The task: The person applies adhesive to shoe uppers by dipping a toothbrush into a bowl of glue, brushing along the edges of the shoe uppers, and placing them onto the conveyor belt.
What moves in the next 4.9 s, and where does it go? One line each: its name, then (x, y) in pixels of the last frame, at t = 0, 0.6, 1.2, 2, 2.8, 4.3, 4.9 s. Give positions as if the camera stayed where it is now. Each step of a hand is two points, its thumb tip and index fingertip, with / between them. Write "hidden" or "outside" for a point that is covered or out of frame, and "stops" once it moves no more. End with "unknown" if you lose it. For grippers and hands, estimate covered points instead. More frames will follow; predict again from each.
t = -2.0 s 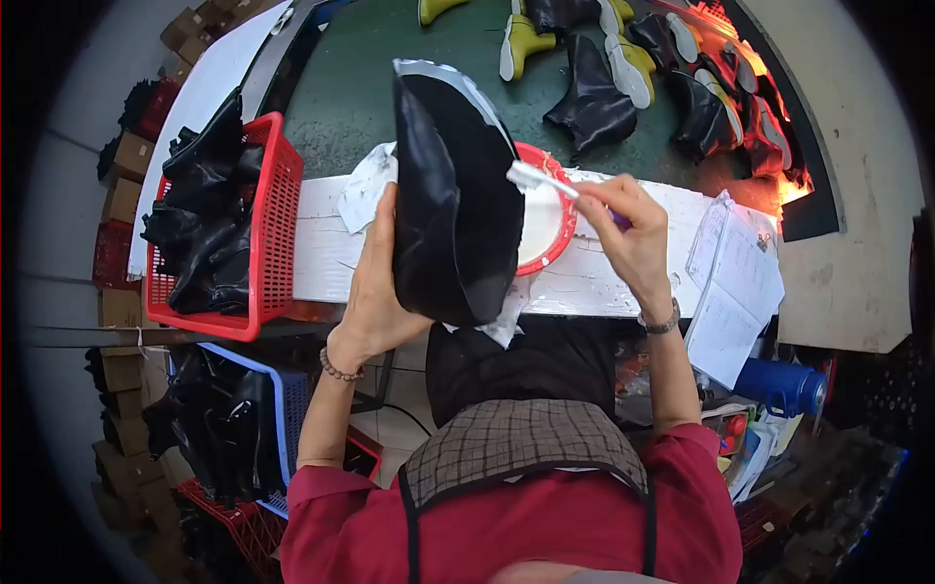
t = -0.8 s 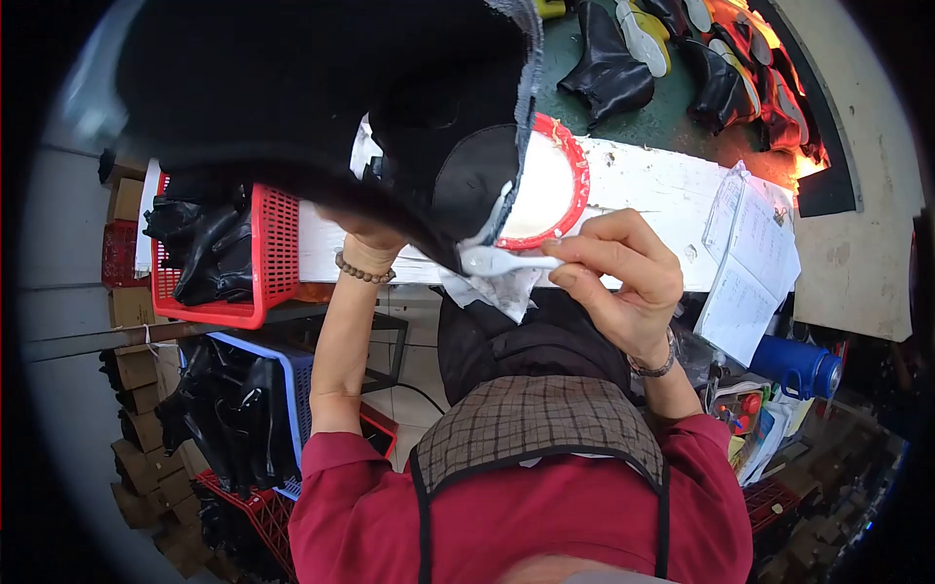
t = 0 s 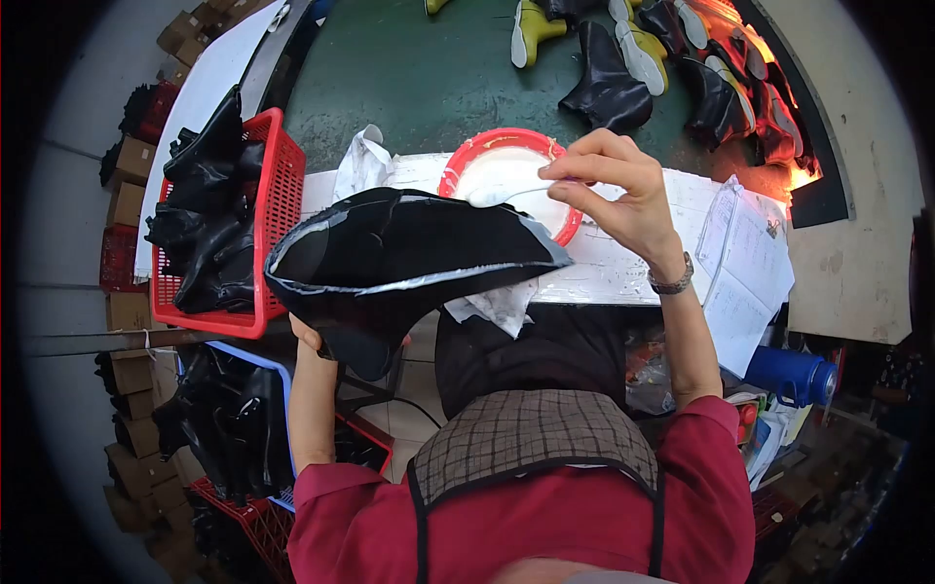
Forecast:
white and purple toothbrush: (532, 190) (542, 182) (480, 199) (632, 169) (636, 162) (543, 216) (572, 196)
black leather shoe upper: (402, 266) (427, 276) (495, 317) (462, 67) (506, 77) stops
black leather shoe upper: (212, 143) (212, 143) (212, 143) (212, 143) (206, 127) (385, 231) (390, 223)
left hand: (360, 303)/(355, 225) (381, 294)/(383, 212) (462, 263)/(465, 181) (475, 107)/(474, 65) (207, 119)/(179, 103) (363, 168)/(353, 163) (405, 300)/(363, 207)
right hand: (555, 193)/(553, 174) (566, 183)/(562, 166) (510, 189)/(496, 173) (628, 186)/(619, 185) (639, 186)/(630, 177) (545, 222)/(546, 212) (586, 208)/(591, 198)

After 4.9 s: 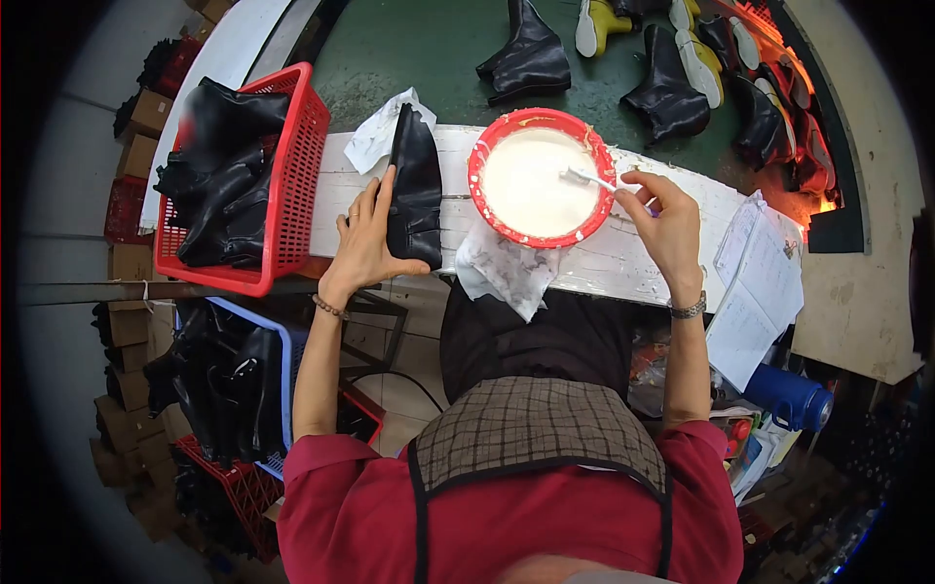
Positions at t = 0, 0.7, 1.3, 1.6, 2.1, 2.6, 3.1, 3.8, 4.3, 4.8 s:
white and purple toothbrush: (606, 185) (566, 207) (591, 179) (584, 219) (604, 178) (595, 166) (560, 136) (522, 156) (675, 112) (660, 154)
black leather shoe upper: (415, 190) (451, 171) (480, 131) (481, 109) (403, 168) (425, 201) (476, 239) (534, 278) (475, 128) outside
left hand: (421, 271)/(389, 170) (417, 259)/(415, 173) (461, 219)/(436, 136) (459, 183)/(435, 105) (364, 246)/(383, 209) (347, 294)/(383, 224) (394, 302)/(445, 239) (448, 310)/(490, 290) (431, 184)/(448, 144) outside
right hand: (619, 199)/(625, 190) (584, 213)/(586, 197) (602, 191)/(606, 166) (598, 226)/(600, 207) (615, 179)/(617, 171) (607, 175)/(607, 157) (581, 151)/(574, 134) (549, 157)/(540, 139) (674, 128)/(664, 121) (656, 168)/(650, 169)

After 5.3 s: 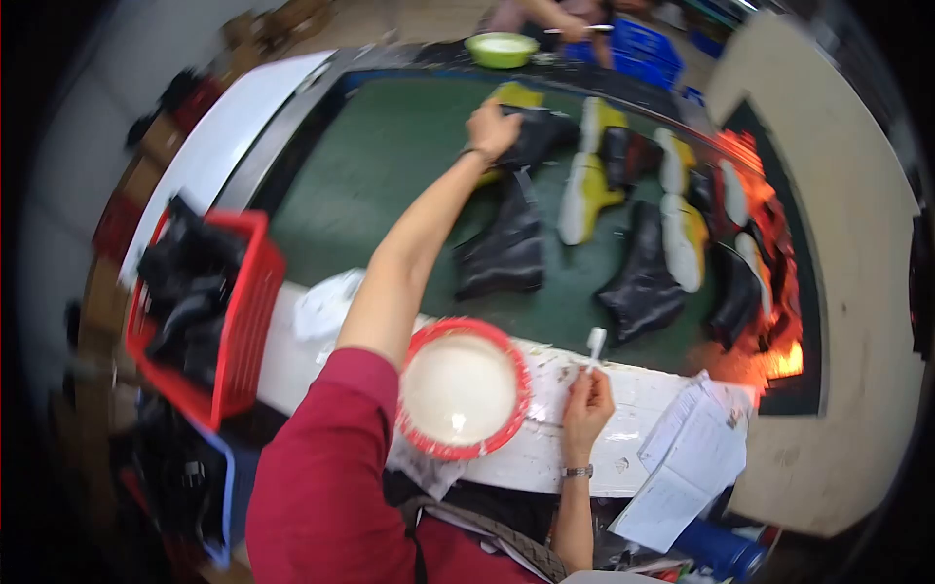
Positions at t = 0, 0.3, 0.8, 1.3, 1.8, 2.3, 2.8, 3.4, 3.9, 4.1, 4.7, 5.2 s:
white and purple toothbrush: (593, 359) (598, 361) (596, 365) (571, 343) (430, 437) (450, 387) (504, 407) (460, 444) (506, 419) (518, 413) (450, 445) (483, 436)
black leather shoe upper: (538, 136) (521, 172) stops
black leather shoe upper: (187, 318) (187, 318) (194, 310) (154, 342) (379, 525) (404, 503) (369, 469) (334, 460) (334, 394) (339, 387) (355, 442) (352, 489)
left hand: (518, 118)/(504, 104) (414, 158)/(430, 153) (172, 340)/(165, 317) (143, 341)/(157, 329) (341, 514)/(398, 491) (394, 529)/(408, 480) (360, 459)/(359, 451) (337, 434)/(336, 428) (354, 410)/(313, 341) (342, 426)/(313, 364) (352, 441)/(326, 423) (369, 455)/(325, 444)
right hand: (582, 374)/(579, 372) (580, 372)/(579, 383) (579, 370)/(574, 372) (550, 369)/(548, 358) (392, 476)/(392, 452) (423, 429)/(454, 422) (520, 419)/(522, 407) (473, 452)/(468, 442) (514, 421)/(518, 411) (527, 424)/(533, 415) (463, 453)/(465, 440) (492, 446)/(497, 433)

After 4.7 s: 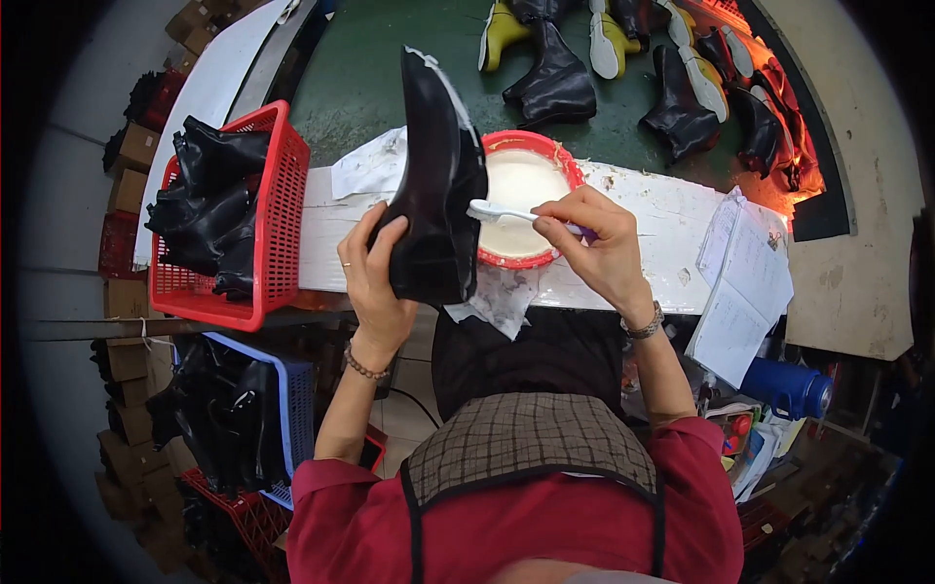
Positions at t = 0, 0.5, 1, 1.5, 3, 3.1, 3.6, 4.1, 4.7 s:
white and purple toothbrush: (529, 219) (565, 183) (545, 250) (578, 174) (519, 137) (596, 114) (620, 170) stops
black leather shoe upper: (438, 190) (462, 182) (459, 156) (399, 223) (496, 263) (426, 211) (453, 12) stops
black leather shoe upper: (221, 155) (221, 155) (221, 155) (221, 155) (221, 155) (221, 155) (221, 155) (221, 155) (197, 143)
left hand: (419, 256)/(393, 216) (445, 242)/(402, 208) (430, 203)/(416, 167) (336, 285)/(338, 258) (405, 314)/(438, 256) (375, 288)/(408, 234) (436, 40)/(437, 39) (278, 74)/(287, 49) (183, 135)/(166, 134)
right hand: (544, 224)/(543, 210) (575, 194)/(578, 174) (554, 260)/(553, 240) (584, 184)/(586, 172) (539, 145)/(534, 130) (606, 127)/(595, 118) (619, 189)/(612, 190) stops

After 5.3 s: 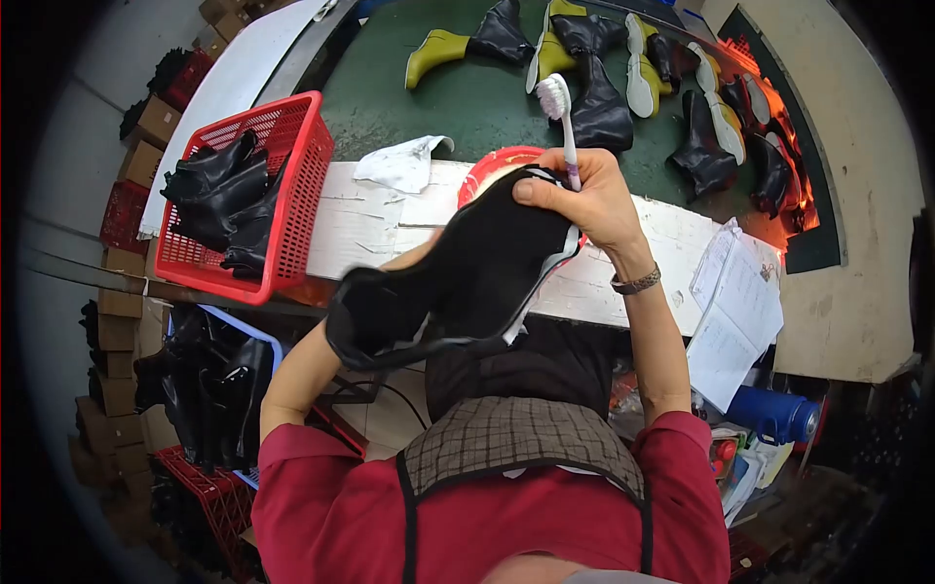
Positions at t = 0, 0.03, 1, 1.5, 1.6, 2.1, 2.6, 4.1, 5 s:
white and purple toothbrush: (567, 134) (566, 136) (572, 203) (561, 223) (572, 201) (582, 216) (579, 216) (544, 250) (600, 168)
black leather shoe upper: (460, 277) (468, 278) (474, 294) (457, 233) (447, 215) (429, 218) (415, 203) (487, 165) (434, 183)
left hand: (477, 255)/(501, 248) (457, 261)/(497, 243) (480, 273)/(486, 255) (458, 214)/(450, 210) (451, 204)/(436, 194) (419, 274)/(388, 191) (398, 262)/(379, 217) (455, 222)/(439, 168) (393, 246)/(390, 204)
right hand: (515, 198)/(522, 190) (517, 196)/(524, 190) (586, 210)/(586, 197) (572, 226)/(572, 212) (582, 215)/(582, 203) (590, 221)/(593, 217) (588, 219)/(589, 211) (563, 253)/(563, 234) (604, 174)/(605, 163)

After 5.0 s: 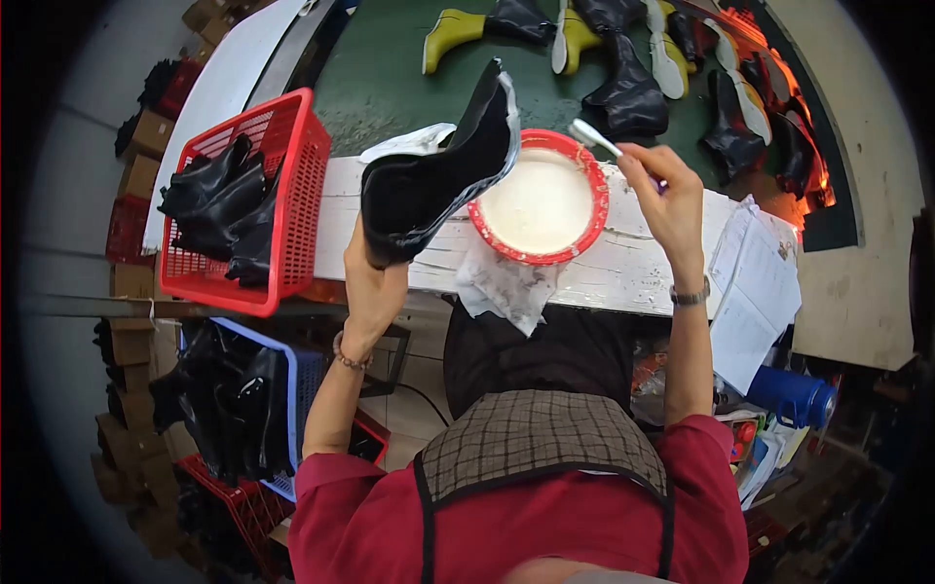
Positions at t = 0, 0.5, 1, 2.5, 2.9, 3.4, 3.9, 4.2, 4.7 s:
white and purple toothbrush: (617, 152) (603, 199) (583, 179) (581, 190) (600, 190) (591, 192) (571, 181) (534, 172) (618, 130)
black leather shoe upper: (438, 175) (429, 195) (471, 242) (453, 240) (463, 244) (469, 243) (513, 267) (544, 302) (451, 157)
left hand: (400, 248)/(394, 204) (369, 258)/(377, 220) (373, 279)/(407, 223) (359, 291)/(395, 234) (373, 285)/(404, 226) (375, 289)/(413, 225) (423, 296)/(459, 246) (444, 312)/(483, 267) (403, 243)/(409, 192)
right hand: (622, 159)/(621, 146) (613, 199)/(617, 192) (607, 190)/(605, 171) (598, 196)/(596, 184) (612, 194)/(615, 188) (603, 197)/(603, 184) (590, 187)/(587, 174) (562, 176)/(557, 160) (619, 148)/(615, 125)

